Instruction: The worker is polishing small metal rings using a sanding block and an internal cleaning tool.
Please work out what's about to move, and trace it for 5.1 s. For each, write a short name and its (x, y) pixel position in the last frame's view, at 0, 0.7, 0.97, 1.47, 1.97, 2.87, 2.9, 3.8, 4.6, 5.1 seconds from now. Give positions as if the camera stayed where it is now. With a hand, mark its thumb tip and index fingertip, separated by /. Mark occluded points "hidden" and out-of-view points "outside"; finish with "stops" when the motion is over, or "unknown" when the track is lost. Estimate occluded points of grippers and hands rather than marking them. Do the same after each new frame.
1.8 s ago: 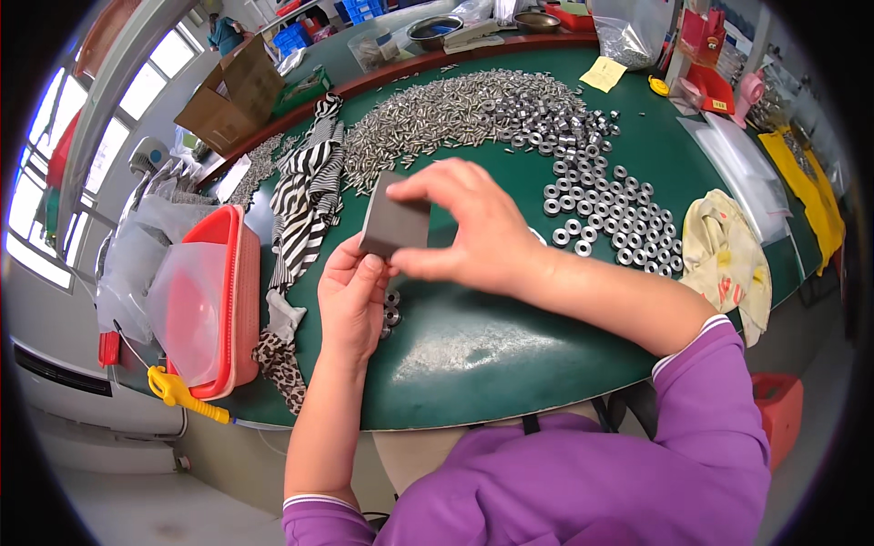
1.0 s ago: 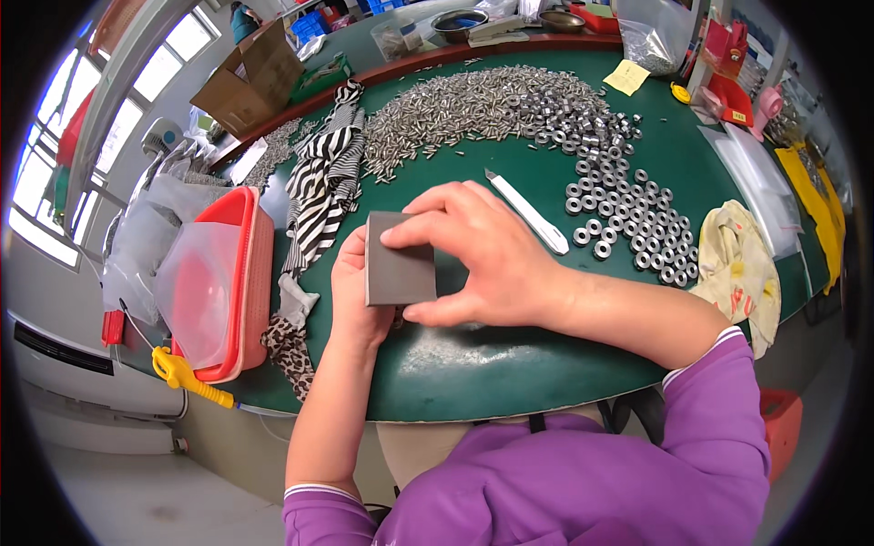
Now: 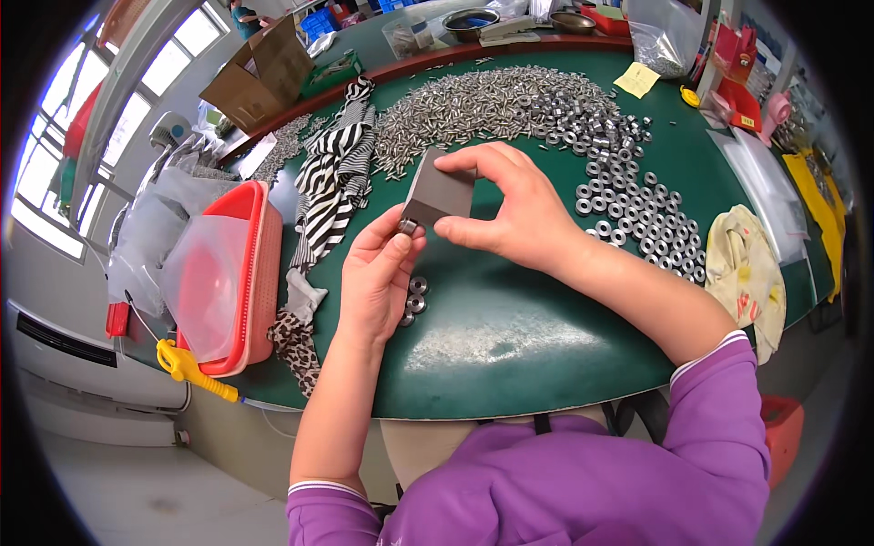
gray sanding block: (440, 188) (450, 178) (441, 183) (410, 247) (435, 198) (428, 209) (422, 224) (431, 209) (444, 178) (423, 214)
right hand: (450, 228)/(449, 166) (459, 213)/(461, 152) (453, 226)/(451, 162) (436, 274)/(424, 204) (446, 244)/(442, 176) (444, 256)/(437, 185) (439, 272)/(429, 200) (443, 252)/(440, 184) (454, 211)/(460, 153) (435, 263)/(433, 192)

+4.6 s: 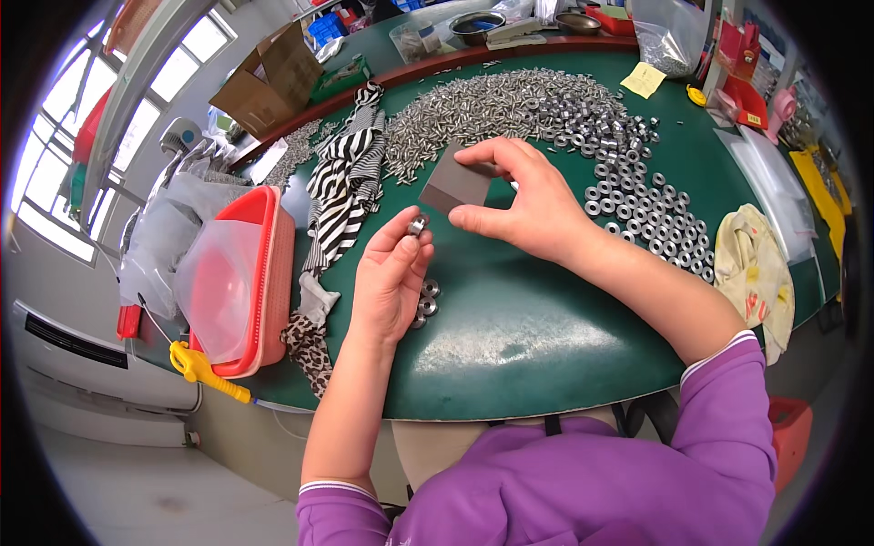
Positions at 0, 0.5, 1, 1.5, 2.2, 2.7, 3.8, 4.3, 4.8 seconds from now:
gray sanding block: (455, 182) (434, 217) (424, 254) (450, 190) (438, 211) (434, 221) (437, 221) (467, 182) (455, 208)
small metal ring: (417, 227) (416, 230) (416, 233) (416, 237) (425, 234) (420, 238) hidden (431, 237) (424, 239)
left hand: (407, 240)/(411, 211) (415, 236)/(417, 214) (408, 236)/(388, 204) (422, 243)/(370, 192) (432, 247)/(373, 193) (430, 248)/(373, 189) (441, 260)/(387, 199) (436, 251)/(377, 194) (437, 250)/(374, 195)
right hand: (465, 214)/(470, 157) (447, 265)/(444, 195) (445, 302)/(425, 232) (464, 226)/(455, 161) (464, 248)/(430, 172) (458, 266)/(430, 177) (462, 265)/(442, 181) (478, 214)/(480, 145) (467, 240)/(473, 167)

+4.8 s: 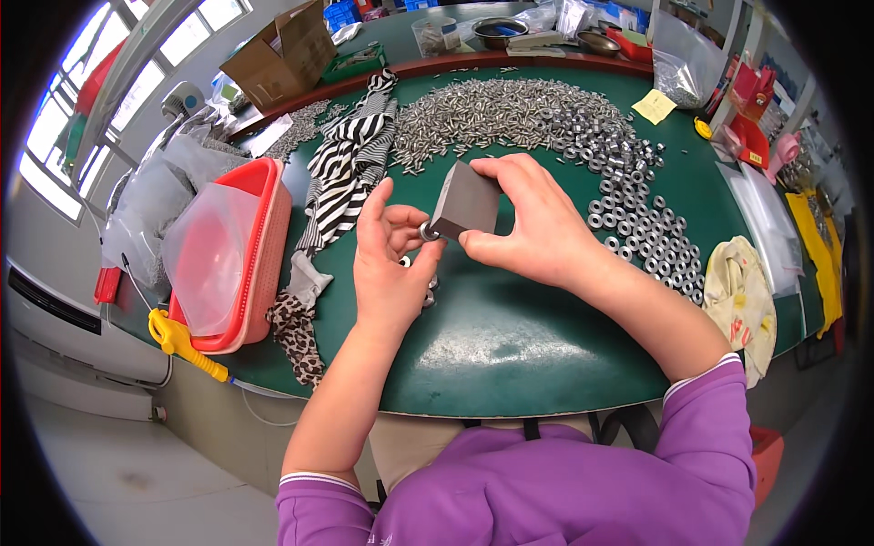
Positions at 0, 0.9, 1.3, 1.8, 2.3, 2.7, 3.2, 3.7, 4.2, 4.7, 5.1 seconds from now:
gray sanding block: (464, 203) (457, 228) (465, 205) (480, 182) (444, 240) (487, 179) (454, 216) (476, 187) (446, 237) (487, 176) (452, 218)
left hand: (439, 243)/(384, 180) (440, 245)/(384, 181) (436, 246)/(385, 183) (432, 234)/(418, 213) (427, 236)/(408, 203) (441, 243)/(419, 203) (429, 234)/(421, 210) (428, 238)/(426, 210) (423, 231)/(417, 212) (434, 238)/(423, 211) (421, 230)/(406, 198)
right hand: (474, 236)/(487, 165) (463, 265)/(476, 189) (467, 241)/(490, 174) (481, 215)/(503, 152) (463, 269)/(462, 185) (491, 208)/(506, 146) (466, 256)/(470, 176) (479, 220)/(497, 155) (459, 275)/(460, 194) (488, 206)/(508, 145) (465, 255)/(462, 177)

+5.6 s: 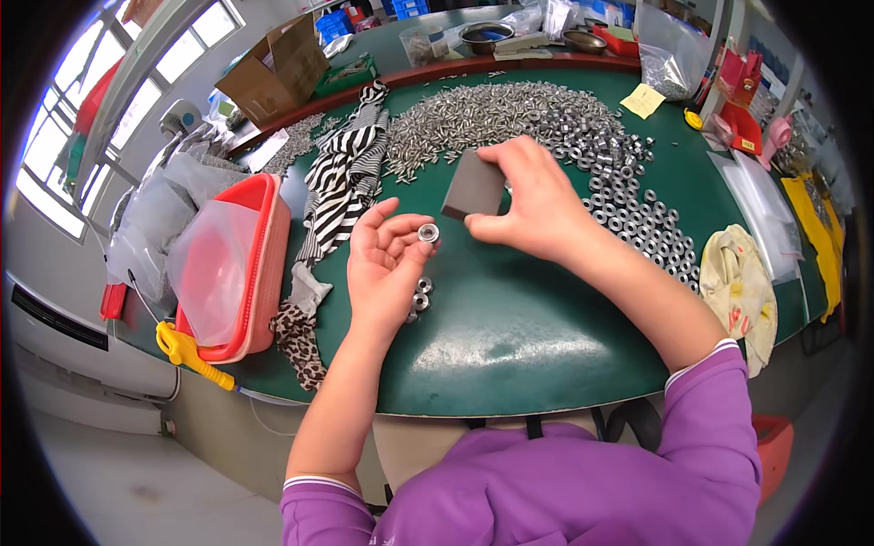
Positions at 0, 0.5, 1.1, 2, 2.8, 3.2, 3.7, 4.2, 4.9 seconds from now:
gray sanding block: (474, 187) (459, 206) (467, 233) (457, 251) stops
small metal ring: (429, 233) (424, 238) (307, 282) (238, 457) (227, 508) (228, 508) (230, 495) (232, 501) (231, 502)
yellow air blow gun: (180, 348) (180, 348) (180, 348) (188, 336) (255, 498) (284, 490) (285, 482) stops
left hand: (427, 243)/(395, 200) (427, 249)/(392, 203) (288, 299)/(305, 275) (233, 466)/(223, 449) (223, 519)/(220, 503) (224, 517)/(223, 504) (227, 503)/(222, 490) (229, 509)/(223, 495) (234, 503)/(208, 504)
right hand: (480, 215)/(489, 152) (468, 237)/(477, 173) (469, 260)/(480, 193) (210, 368)/(203, 316) (284, 497)/(279, 476) (314, 488)/(316, 466) (315, 478)/(316, 455) stops

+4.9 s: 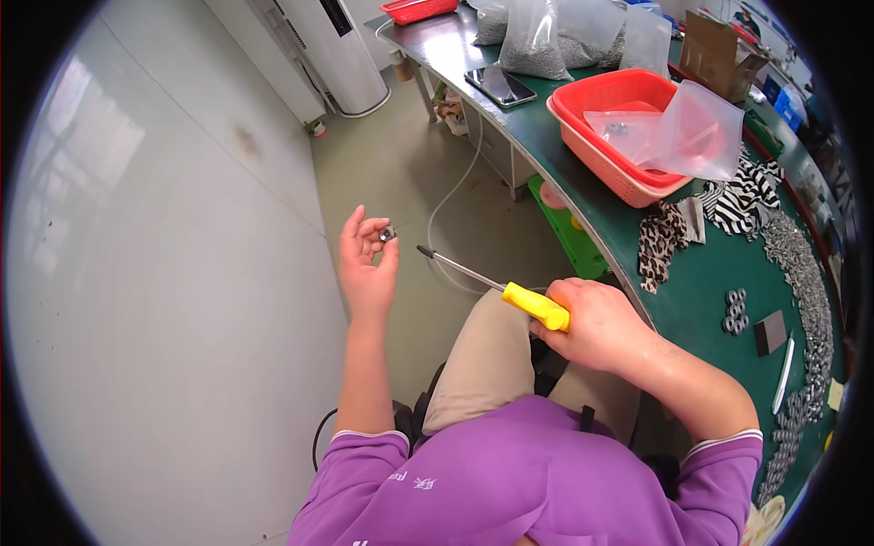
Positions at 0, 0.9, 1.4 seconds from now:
yellow air blow gun: (538, 307) (537, 305) (555, 279)
left hand: (390, 238)/(361, 208) (390, 233)/(372, 214) (373, 233)/(388, 218)
right hand: (542, 329)/(559, 313) (536, 327)/(555, 313) (541, 305)/(553, 287)

